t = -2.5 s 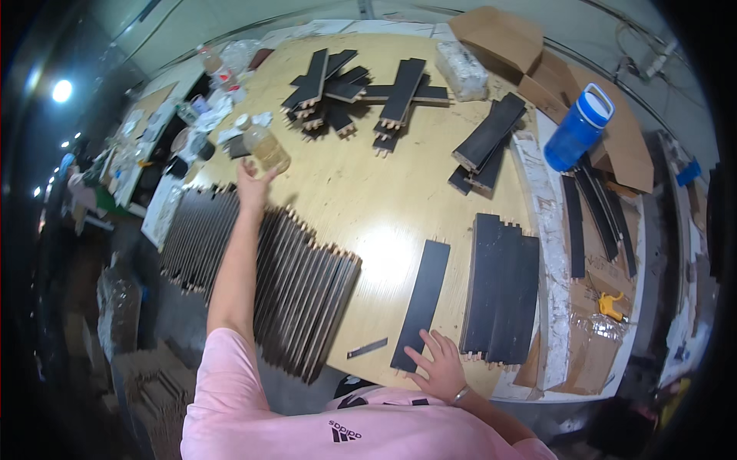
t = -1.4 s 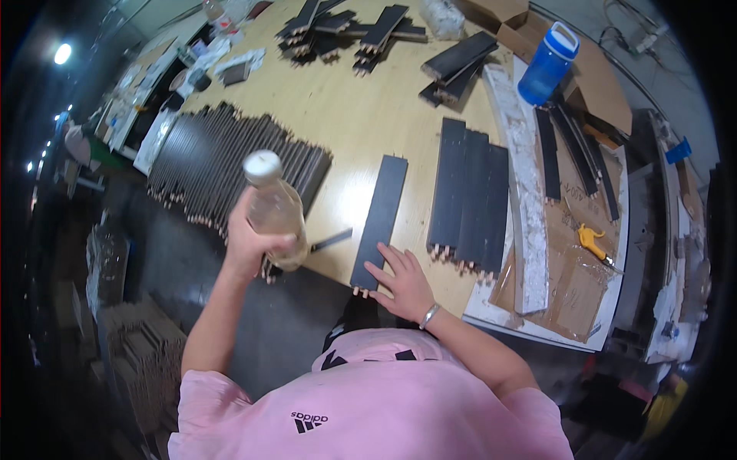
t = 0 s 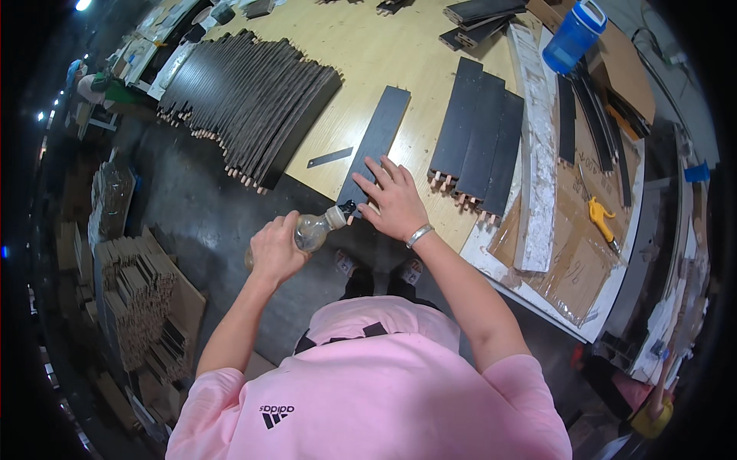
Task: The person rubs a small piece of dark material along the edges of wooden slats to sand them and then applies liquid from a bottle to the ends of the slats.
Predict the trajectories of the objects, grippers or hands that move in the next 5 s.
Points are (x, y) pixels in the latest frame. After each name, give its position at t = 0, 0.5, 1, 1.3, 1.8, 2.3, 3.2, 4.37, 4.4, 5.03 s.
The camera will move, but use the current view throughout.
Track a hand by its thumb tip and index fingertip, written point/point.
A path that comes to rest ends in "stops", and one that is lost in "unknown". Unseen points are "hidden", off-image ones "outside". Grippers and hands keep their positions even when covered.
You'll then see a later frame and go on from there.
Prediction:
clear plastic bottle of yellowish liquid: (306, 232) (292, 220) (258, 10) outside outside stops
small dark scraper blade: (329, 158) (329, 158) (329, 158) (329, 158) (329, 158) (338, 155) (341, 215) (350, 217) (349, 215) (348, 204)
black wooden slat with dowels: (375, 147) (374, 147) (382, 153) (387, 164) (391, 170) (385, 157) stops
left hand: (305, 251)/(297, 217) (308, 241)/(291, 201) (277, 20)/(260, 4) outside (299, 6)/(288, 3) (333, 150)/(341, 135) (331, 217)/(328, 216) (341, 217)/(334, 227) (340, 216)/(333, 225) (341, 206)/(334, 214)
right hand: (361, 207)/(357, 176) (361, 206)/(357, 176) (370, 215)/(365, 184) (373, 227)/(366, 194) (376, 234)/(369, 203) (374, 216)/(366, 183) (362, 172)/(364, 161) stops

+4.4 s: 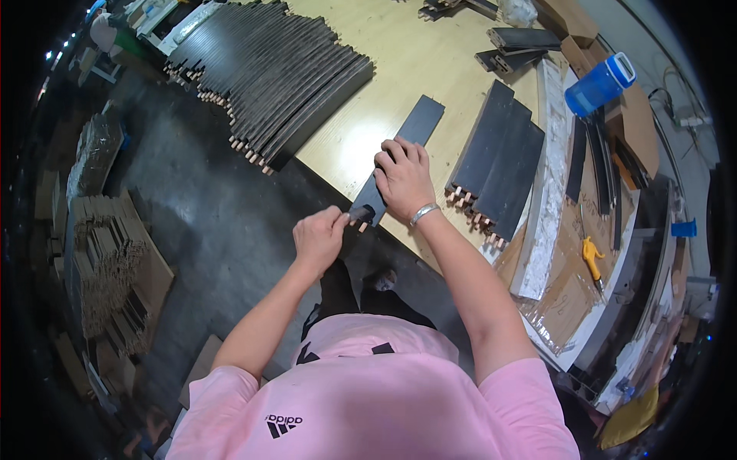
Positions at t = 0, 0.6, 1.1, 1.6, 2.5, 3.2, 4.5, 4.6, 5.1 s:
small dark scraper blade: (356, 215) (358, 203) (356, 220) (357, 221) (355, 210) (354, 225) (273, 218) (272, 210) (287, 164)
black wooden slat with dowels: (398, 158) (400, 158) (399, 159) (400, 160) hidden (399, 159) (375, 138) (356, 131) (342, 114)
left hand: (346, 214)/(337, 223) (349, 203)/(339, 211) (349, 217)/(338, 225) (348, 218)/(338, 226) (343, 214)/(344, 210) (349, 232)/(346, 230) (271, 226)/(269, 223) (269, 220)/(267, 217) (278, 173)/(277, 167)

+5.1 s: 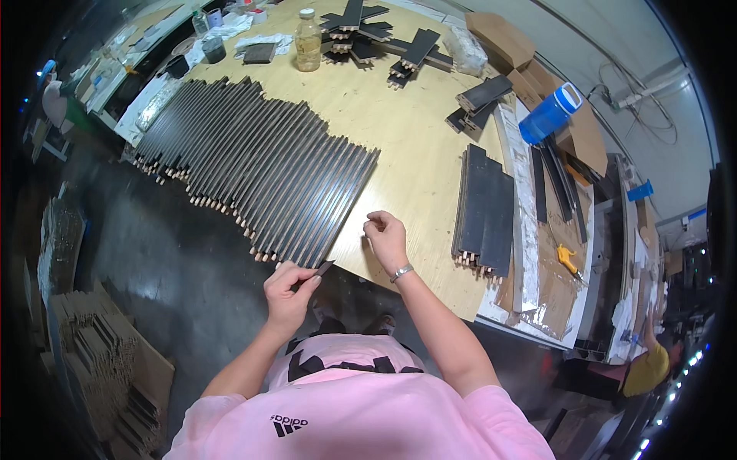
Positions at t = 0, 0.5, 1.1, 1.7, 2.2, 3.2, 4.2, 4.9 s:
small dark scraper blade: (322, 269) (362, 257) (401, 272) (394, 255) (400, 217) hidden (414, 283) (421, 289)
black wooden slat with dowels: (471, 198) (471, 198) (462, 226) (417, 265) (416, 265) (414, 262) (422, 265) (416, 280)
left hand: (314, 278)/(313, 273) (354, 266)/(353, 262) (391, 280)/(391, 277) (393, 263)/(392, 264) (395, 217)/(401, 220) (414, 273)/(415, 272) (406, 287)/(406, 283) (408, 295)/(408, 295)
right hand: (367, 223)/(367, 217) (428, 243)/(435, 223) (439, 283)/(455, 265) (411, 333)/(428, 310) (408, 332)/(435, 309) (399, 327)/(423, 313) (400, 328)/(430, 311) (423, 333)/(403, 326)

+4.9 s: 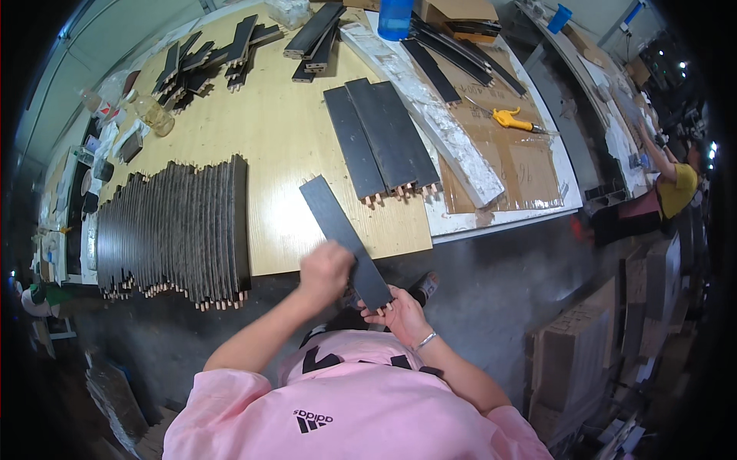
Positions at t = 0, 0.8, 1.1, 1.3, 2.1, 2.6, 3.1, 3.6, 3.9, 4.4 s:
small dark scraper blade: (350, 248) (361, 250) (336, 207) (318, 174) (250, 240) (292, 239) (306, 164) (333, 210) (351, 240) (340, 215)
black wooden slat with dowels: (346, 242) (345, 244) (346, 243) (346, 243) (250, 210) (247, 219) stops
black wooden slat with dowels: (352, 141) (352, 141) (352, 141) (352, 141) (352, 141) (350, 147) (343, 224) (338, 227) (335, 221) (336, 222)
left hand: (347, 261)/(346, 261) (357, 262)/(353, 260) (348, 257)/(343, 257) (314, 180)/(309, 182) (250, 253)/(245, 252) (288, 253)/(286, 252) (302, 173)/(297, 176) (314, 189)/(310, 190) (343, 243)/(340, 243) (332, 222)/(329, 222)
right hand: (393, 286)/(368, 290) (401, 264)/(371, 279) (392, 266)/(371, 278) (376, 271)/(363, 282) (266, 281)/(268, 268) (356, 213)/(363, 195) (371, 290)/(380, 276) (362, 292)/(376, 277) (390, 255)/(385, 243) (380, 207)/(366, 198)

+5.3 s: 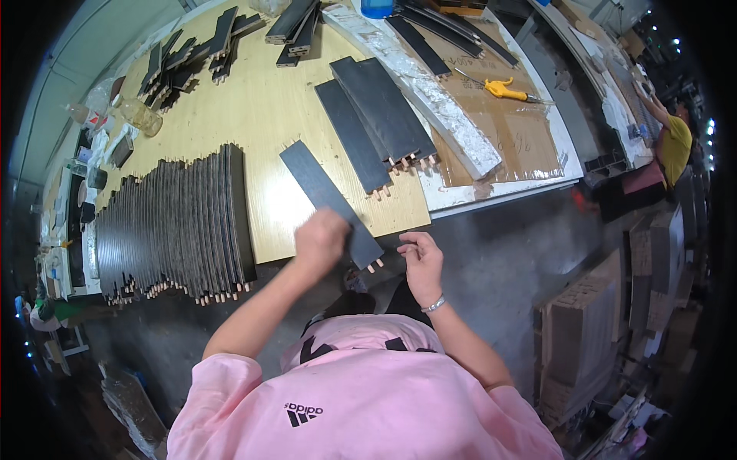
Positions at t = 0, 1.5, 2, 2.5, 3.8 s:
black wooden slat with dowels: (330, 204) (336, 214) (329, 214) (278, 220) (248, 211)
left hand: (344, 227)/(341, 230) (368, 273)/(369, 270) (364, 274)/(360, 275) (307, 280)/(303, 277) (275, 274)/(271, 275)
right hand: (407, 247)/(402, 237) (414, 240)/(372, 260) (390, 236)/(368, 256) (320, 264)/(324, 259) (285, 272)/(286, 261)

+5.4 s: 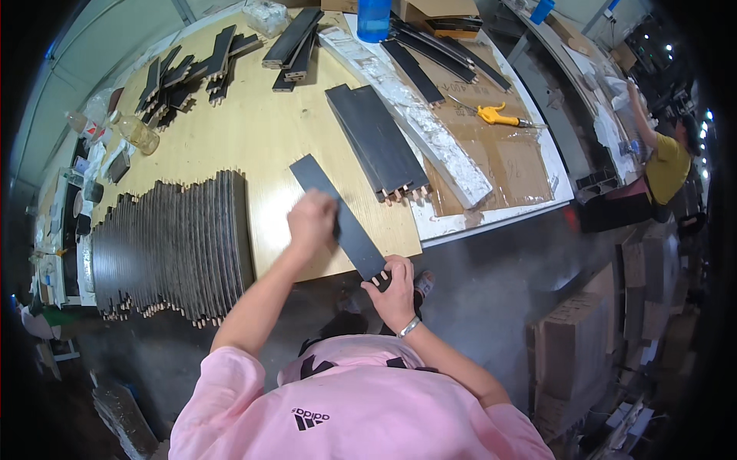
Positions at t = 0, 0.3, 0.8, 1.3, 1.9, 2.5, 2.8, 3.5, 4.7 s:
small dark scraper blade: hidden hidden hidden (307, 182) (322, 183) (333, 182) (345, 188) hidden (308, 281)
black wooden slat with dowels: (340, 216) (338, 213) (340, 216) (374, 217) (357, 228) (354, 231) (360, 235) (351, 226) (254, 230)
left hand: (337, 215)/(336, 217) (371, 275)/(370, 275) (333, 255)/(330, 254) (302, 192)/(301, 195) (317, 193)/(315, 192) (325, 191)/(322, 191) (332, 187)/(327, 189) (370, 272)/(374, 271) (304, 294)/(299, 292)
right hand: (367, 285)/(387, 269) (390, 293)/(400, 278) (372, 282)/(387, 256) (413, 265)/(394, 263) (398, 275)/(377, 278) (389, 279)/(370, 286) (392, 284)/(375, 290) (414, 271)/(378, 282) (278, 309)/(282, 308)

